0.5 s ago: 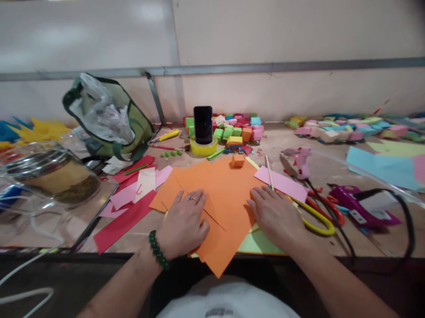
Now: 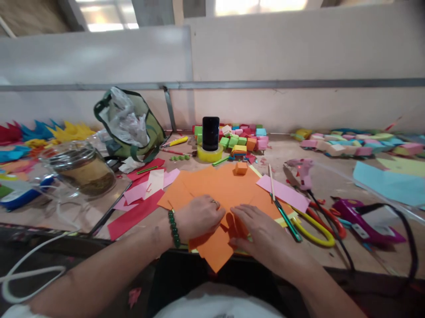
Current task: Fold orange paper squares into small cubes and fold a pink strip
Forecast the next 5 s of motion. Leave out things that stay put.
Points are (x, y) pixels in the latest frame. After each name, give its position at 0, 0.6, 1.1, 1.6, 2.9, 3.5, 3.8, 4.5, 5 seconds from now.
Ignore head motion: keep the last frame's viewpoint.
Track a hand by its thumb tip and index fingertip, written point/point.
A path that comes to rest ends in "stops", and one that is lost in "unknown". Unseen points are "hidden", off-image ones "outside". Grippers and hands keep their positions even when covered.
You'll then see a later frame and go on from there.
orange paper square: (223, 200) (232, 193) (229, 186) (219, 193) (232, 197) (238, 195) (242, 196) (217, 211) (221, 217)
left hand: (218, 221)/(219, 219) (218, 202)/(207, 203) (200, 189)/(205, 183) (203, 203)/(210, 190) (196, 205)/(193, 208) (216, 197)/(217, 186) (211, 202)/(215, 204) (200, 206)/(194, 184) (186, 235)/(214, 223)
right hand: (236, 235)/(231, 215) (246, 196)/(247, 184) (252, 187)/(257, 175) (234, 204)/(223, 194) (295, 240)/(276, 235) (271, 220)/(260, 213) (247, 201)/(250, 192) (250, 211)/(235, 209) (265, 236)/(243, 228)

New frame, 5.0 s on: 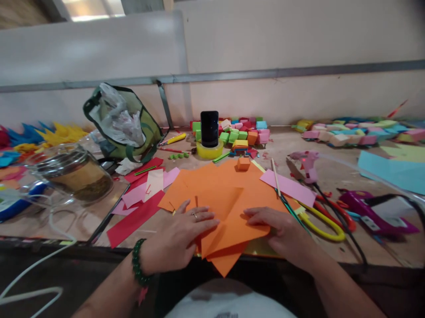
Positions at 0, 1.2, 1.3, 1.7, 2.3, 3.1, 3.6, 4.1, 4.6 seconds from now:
orange paper square: (228, 220) (229, 210) (229, 211) (229, 208) (229, 210) (230, 213) (234, 213) (234, 214) (228, 214)
left hand: (191, 238)/(219, 223) (202, 212)/(196, 217) (202, 212)/(196, 217) (209, 204)/(199, 185) (205, 199)/(195, 196) (205, 204)/(196, 203) (206, 204)/(198, 204) stops
right hand: (273, 234)/(250, 227) (239, 207)/(242, 194) (239, 208)/(245, 198) (246, 212)/(260, 209) (256, 201)/(260, 196) (260, 201)/(261, 202) (260, 199)/(264, 200) (259, 198)/(265, 197) (252, 197)/(258, 204)

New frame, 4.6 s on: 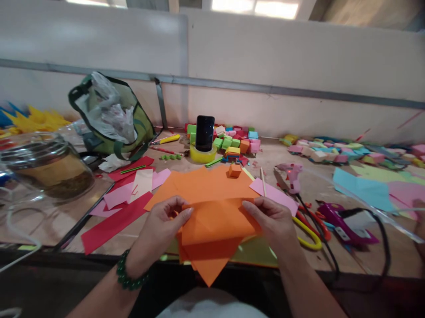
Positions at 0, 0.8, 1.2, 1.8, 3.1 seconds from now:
orange paper square: (218, 220) (212, 218) (212, 219) (215, 221) (209, 218)
left hand: (194, 209)/(189, 211) (197, 224)/(212, 224) (190, 229)/(209, 236) (181, 238)/(200, 238) (362, 271)/outside
right hand: (242, 204)/(247, 211) (229, 212)/(222, 211) (226, 233)/(208, 239) (243, 237)/(228, 244) unknown

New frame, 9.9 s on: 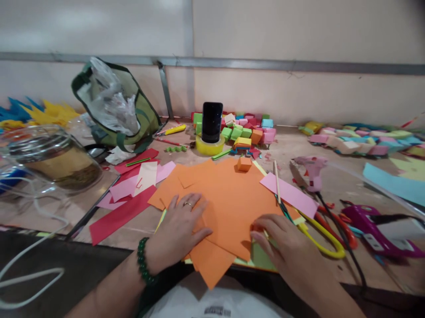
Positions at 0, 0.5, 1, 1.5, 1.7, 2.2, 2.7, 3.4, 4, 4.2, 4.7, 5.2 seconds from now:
orange paper square: (224, 228) (224, 232) (222, 211) (231, 220) (228, 233) (229, 242) (236, 249) (229, 226) (230, 226) (230, 227) (234, 220) (234, 215)
left hand: (209, 226)/(209, 202) (212, 244)/(203, 210) (198, 221)/(204, 195) (208, 246)/(227, 219) (193, 237)/(214, 220) (196, 266)/(201, 220) (206, 237)/(220, 242) (205, 222)/(193, 228) (208, 217)/(205, 206) (209, 217)/(205, 207) (210, 204)/(204, 208) (209, 203)/(208, 205)
right hand: (255, 233)/(254, 231) (243, 224)/(247, 223) (253, 215)/(245, 199) (256, 228)/(236, 218) (262, 228)/(246, 222) (259, 239)/(242, 238) (253, 243)/(239, 240) (249, 230)/(258, 232) (253, 226)/(250, 215) (252, 228)/(250, 214) (258, 224)/(260, 217) (265, 218)/(267, 219)

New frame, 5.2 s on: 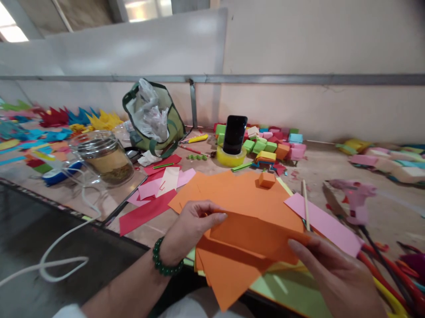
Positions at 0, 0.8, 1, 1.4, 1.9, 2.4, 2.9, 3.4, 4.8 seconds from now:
orange paper square: (254, 235) (251, 241) (253, 242) (254, 239) (254, 241) (251, 243) (250, 245) (250, 245) (235, 232)
left hand: (229, 217)/(227, 218) (224, 219)/(217, 216) (225, 219)/(217, 215) (224, 218)/(216, 211) (222, 216)/(215, 213) (218, 221)/(212, 220) (219, 224)/(209, 222) (219, 221)/(211, 222) (224, 245)/(229, 248)
right hand: (291, 246)/(293, 247) (295, 242)/(292, 245) (296, 242)/(294, 245) (293, 244)/(299, 239) (293, 244)/(299, 239) (296, 244)/(294, 242) (298, 244)/(293, 248) (295, 239)/(293, 250) (260, 245)/(241, 247)

